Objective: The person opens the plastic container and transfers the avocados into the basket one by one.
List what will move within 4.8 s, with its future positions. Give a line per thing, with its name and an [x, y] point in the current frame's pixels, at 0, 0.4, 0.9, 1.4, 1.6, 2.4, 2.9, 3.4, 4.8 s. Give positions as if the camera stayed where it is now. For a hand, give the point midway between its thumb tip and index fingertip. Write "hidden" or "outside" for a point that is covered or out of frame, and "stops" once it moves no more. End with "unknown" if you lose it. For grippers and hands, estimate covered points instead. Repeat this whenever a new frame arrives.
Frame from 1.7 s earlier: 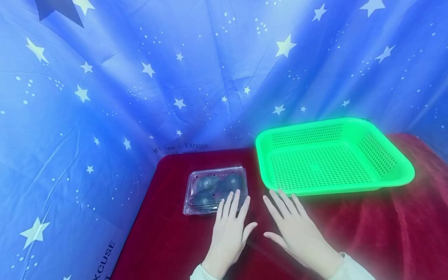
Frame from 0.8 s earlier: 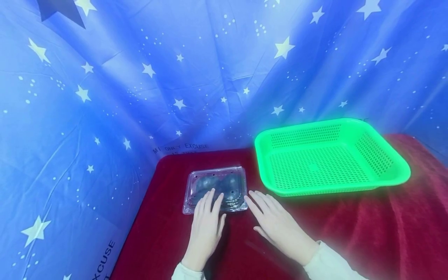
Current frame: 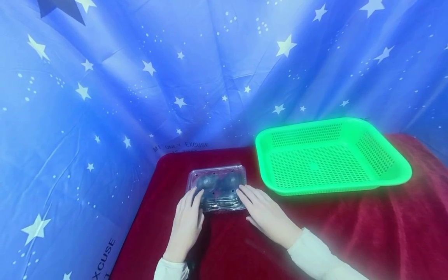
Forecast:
right hand: [248, 206] [249, 203] [246, 203] [244, 202] [244, 202] [245, 201] [245, 200] [239, 203] [239, 199]

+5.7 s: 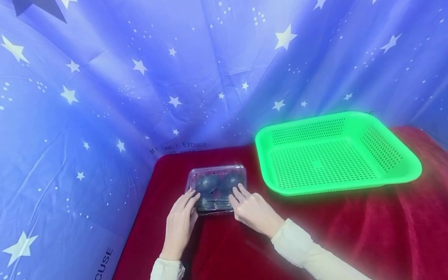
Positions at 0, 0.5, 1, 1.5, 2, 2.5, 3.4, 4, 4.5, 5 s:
left hand: [201, 202] [200, 200] [200, 200] [199, 196] [198, 189] [192, 184] [190, 177] [187, 173] [183, 168] [184, 165]
right hand: [239, 202] [239, 199] [238, 197] [238, 194] [238, 187] [237, 185] [243, 179] [244, 174] [243, 171] [243, 166]

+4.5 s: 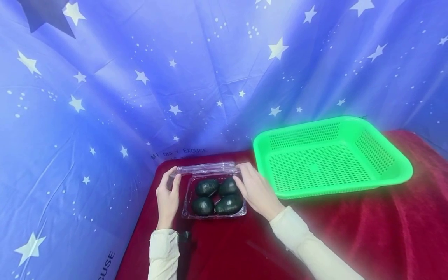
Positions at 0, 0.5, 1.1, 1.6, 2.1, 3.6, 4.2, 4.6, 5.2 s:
left hand: [184, 172] [184, 169] [187, 168] [189, 172] [191, 175] [192, 190] stops
right hand: [240, 173] [240, 169] [241, 170] [241, 169] [241, 168] [237, 182] [234, 186] stops

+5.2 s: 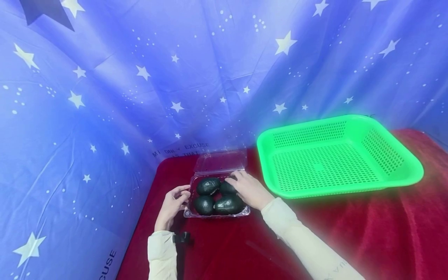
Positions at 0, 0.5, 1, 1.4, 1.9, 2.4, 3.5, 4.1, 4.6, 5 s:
dark green avocado: [229, 187] [228, 186] [227, 184] [227, 182] [232, 177] [241, 171] [267, 162] [277, 164] [282, 167] [286, 173]
right hand: [237, 186] [235, 185] [233, 185] [234, 183] [239, 178] [250, 171] [276, 162] [285, 163] [292, 167] [294, 172]

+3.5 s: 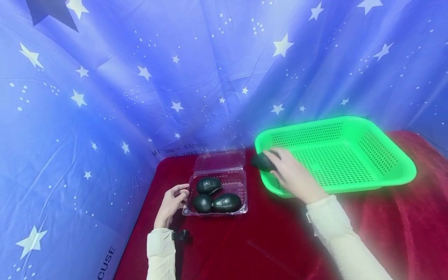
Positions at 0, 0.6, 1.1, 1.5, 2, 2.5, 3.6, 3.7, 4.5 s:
dark green avocado: [265, 161] [274, 163] [279, 166] [283, 172] [283, 174] [285, 177] [287, 182] stops
right hand: [273, 161] [283, 163] [289, 166] [291, 171] [291, 173] [290, 172] [261, 172] [256, 174] [239, 190]

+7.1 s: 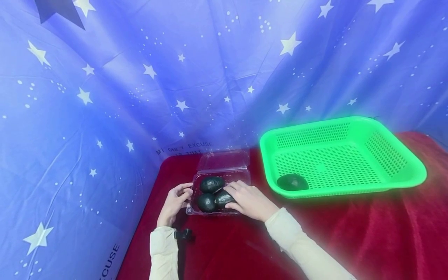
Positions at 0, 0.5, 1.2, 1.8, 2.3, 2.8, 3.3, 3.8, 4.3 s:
dark green avocado: [227, 198] [227, 194] [234, 185] [243, 177] [254, 171] [269, 164] [274, 163] [281, 166] [284, 166]
right hand: [230, 199] [231, 195] [237, 185] [246, 177] [259, 169] [273, 163] [278, 162] [284, 163] [286, 164]

